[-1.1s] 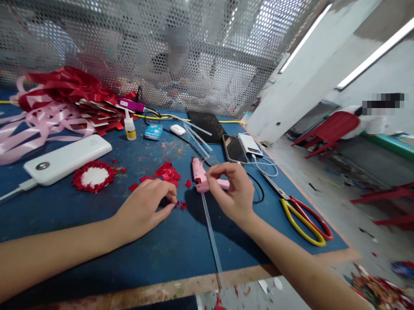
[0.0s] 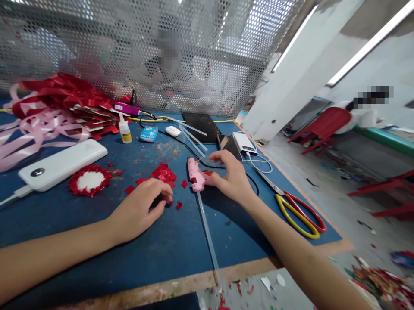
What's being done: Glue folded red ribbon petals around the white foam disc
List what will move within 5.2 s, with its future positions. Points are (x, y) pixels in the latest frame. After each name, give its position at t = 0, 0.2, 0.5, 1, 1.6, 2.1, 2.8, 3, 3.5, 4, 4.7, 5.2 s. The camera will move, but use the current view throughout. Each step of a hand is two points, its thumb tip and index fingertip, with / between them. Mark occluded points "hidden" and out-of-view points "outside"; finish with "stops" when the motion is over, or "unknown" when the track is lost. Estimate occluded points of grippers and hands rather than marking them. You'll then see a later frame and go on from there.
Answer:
pink hot glue gun: (196, 176) (196, 176) (196, 176) (196, 176) (197, 175) (190, 187) (178, 198) (178, 198) (185, 195) (213, 160) (212, 161) (197, 171)
left hand: (162, 200)/(171, 198) (163, 203)/(175, 197) (164, 201)/(174, 193) (158, 191)/(165, 186) (156, 188)/(163, 182) (167, 190)/(164, 189) (171, 192)/(166, 195) (169, 187)/(164, 192) (159, 173)/(152, 180) (152, 186)/(154, 199) (167, 192)/(168, 195) (168, 182)/(167, 184)
right hand: (216, 172)/(209, 162) (208, 176)/(202, 173) (181, 204)/(180, 199) (185, 202)/(181, 204) (213, 186)/(202, 174) (205, 182)/(198, 179) (191, 186)/(187, 185) (190, 188)/(186, 186) (198, 186)/(188, 182) (203, 171)/(199, 173) (204, 170)/(200, 174) (185, 184)/(187, 182)

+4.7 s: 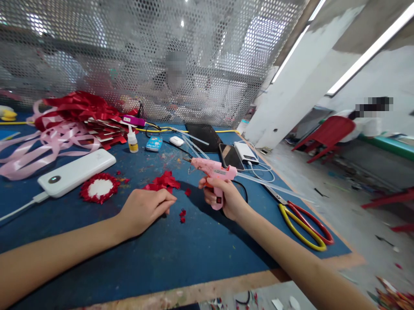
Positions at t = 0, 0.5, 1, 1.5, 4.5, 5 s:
pink hot glue gun: (213, 171) (201, 180) (211, 177) (206, 181) (204, 187) (212, 177)
left hand: (172, 200)/(173, 203) (173, 190)/(172, 192) (194, 179)/(190, 192) (191, 177)/(184, 192) (184, 177)/(167, 186) (171, 155)/(157, 165)
right hand: (206, 179)/(202, 183) (189, 192)/(191, 190) (195, 188)/(196, 194) (192, 194)/(196, 201) (194, 204)/(193, 202) (200, 192)/(194, 182)

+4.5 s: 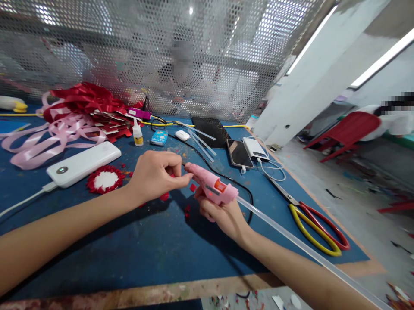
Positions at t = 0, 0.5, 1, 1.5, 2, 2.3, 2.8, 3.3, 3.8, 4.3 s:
pink hot glue gun: (211, 183) (220, 174) (224, 164) (223, 165) (222, 165) (221, 166) (220, 166) (219, 167) stops
left hand: (190, 173)/(173, 181) (177, 150)/(162, 160) (167, 142)/(180, 141) (168, 149)/(171, 144) (144, 129)/(155, 126) (144, 129)/(151, 129) (146, 131)/(150, 130) (148, 140)/(148, 131) (152, 150)/(155, 145) (191, 190)/(199, 194)
right hand: (200, 201)/(199, 199) (207, 189)/(201, 178) (210, 176)/(213, 177) (210, 176)/(212, 176) (209, 177)/(212, 177) (208, 178)/(211, 177) stops

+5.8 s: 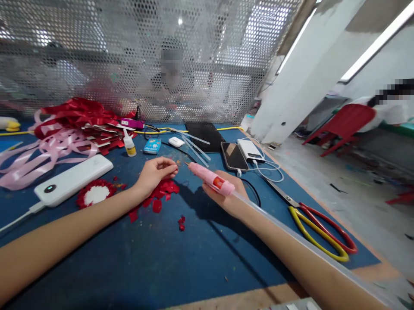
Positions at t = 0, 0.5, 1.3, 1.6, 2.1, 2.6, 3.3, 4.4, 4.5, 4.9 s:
pink hot glue gun: (211, 179) (203, 183) (203, 182) (202, 182) (202, 182) (202, 182) (201, 182) (199, 176) stops
red ribbon petal: (177, 167) (177, 169) (177, 168) (177, 169) (178, 169) (177, 169) (178, 169) (194, 190) stops
left hand: (179, 166)/(175, 166) (178, 167)/(172, 161) (176, 167)/(169, 159) (177, 167)/(169, 159) (177, 168)/(170, 160) (177, 168)/(169, 159) (176, 168)/(167, 157) (194, 188)/(183, 170) stops
right hand: (205, 184)/(207, 187) (201, 188)/(201, 191) (202, 188)/(205, 193) (201, 188)/(206, 194) (201, 188)/(206, 194) (201, 188)/(205, 195) (203, 188)/(207, 195) (200, 191)/(196, 191) stops

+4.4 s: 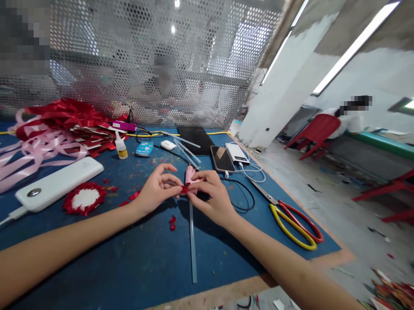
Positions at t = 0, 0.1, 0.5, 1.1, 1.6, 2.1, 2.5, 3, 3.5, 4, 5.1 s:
red ribbon petal: (184, 189) (184, 190) (185, 191) (186, 192) (184, 194) (182, 197) (181, 190) (183, 194) (180, 205) (174, 212) (173, 213)
left hand: (184, 188)/(174, 171) (184, 188)/(174, 171) (184, 189)/(175, 173) (184, 192)/(180, 178) (179, 194)/(182, 185) (178, 197)/(185, 189) (177, 191)/(178, 181) (180, 193)/(182, 184) (180, 201)/(181, 200) (174, 205)/(173, 204) (188, 192)/(200, 194)
right hand: (190, 191)/(186, 190) (190, 191)/(187, 191) (190, 191)/(187, 192) (191, 190)/(189, 192) (188, 192)/(188, 197) (186, 194)/(187, 198) (197, 182)/(196, 183) (187, 192)/(186, 193) (199, 179)/(196, 178) (206, 181)/(199, 175) (202, 190)/(197, 183)

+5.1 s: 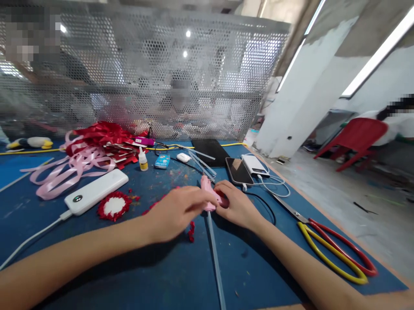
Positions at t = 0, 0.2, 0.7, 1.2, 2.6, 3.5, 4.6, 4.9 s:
pink hot glue gun: (209, 191) (211, 190) (216, 177) (194, 196) (199, 193) stops
left hand: (207, 205)/(218, 207) outside/(236, 304) (186, 173)/(193, 173) (190, 195)/(193, 188) (176, 185)/(195, 186) (176, 188)/(191, 189) (180, 196)/(199, 194) (178, 196)/(198, 194)
right hand: (219, 204)/(214, 197) (220, 201)/(214, 192) (222, 182)/(213, 189) (206, 198)/(203, 212) (210, 195)/(209, 206) (211, 193)/(206, 209) (207, 195)/(203, 211) (207, 195)/(203, 211)

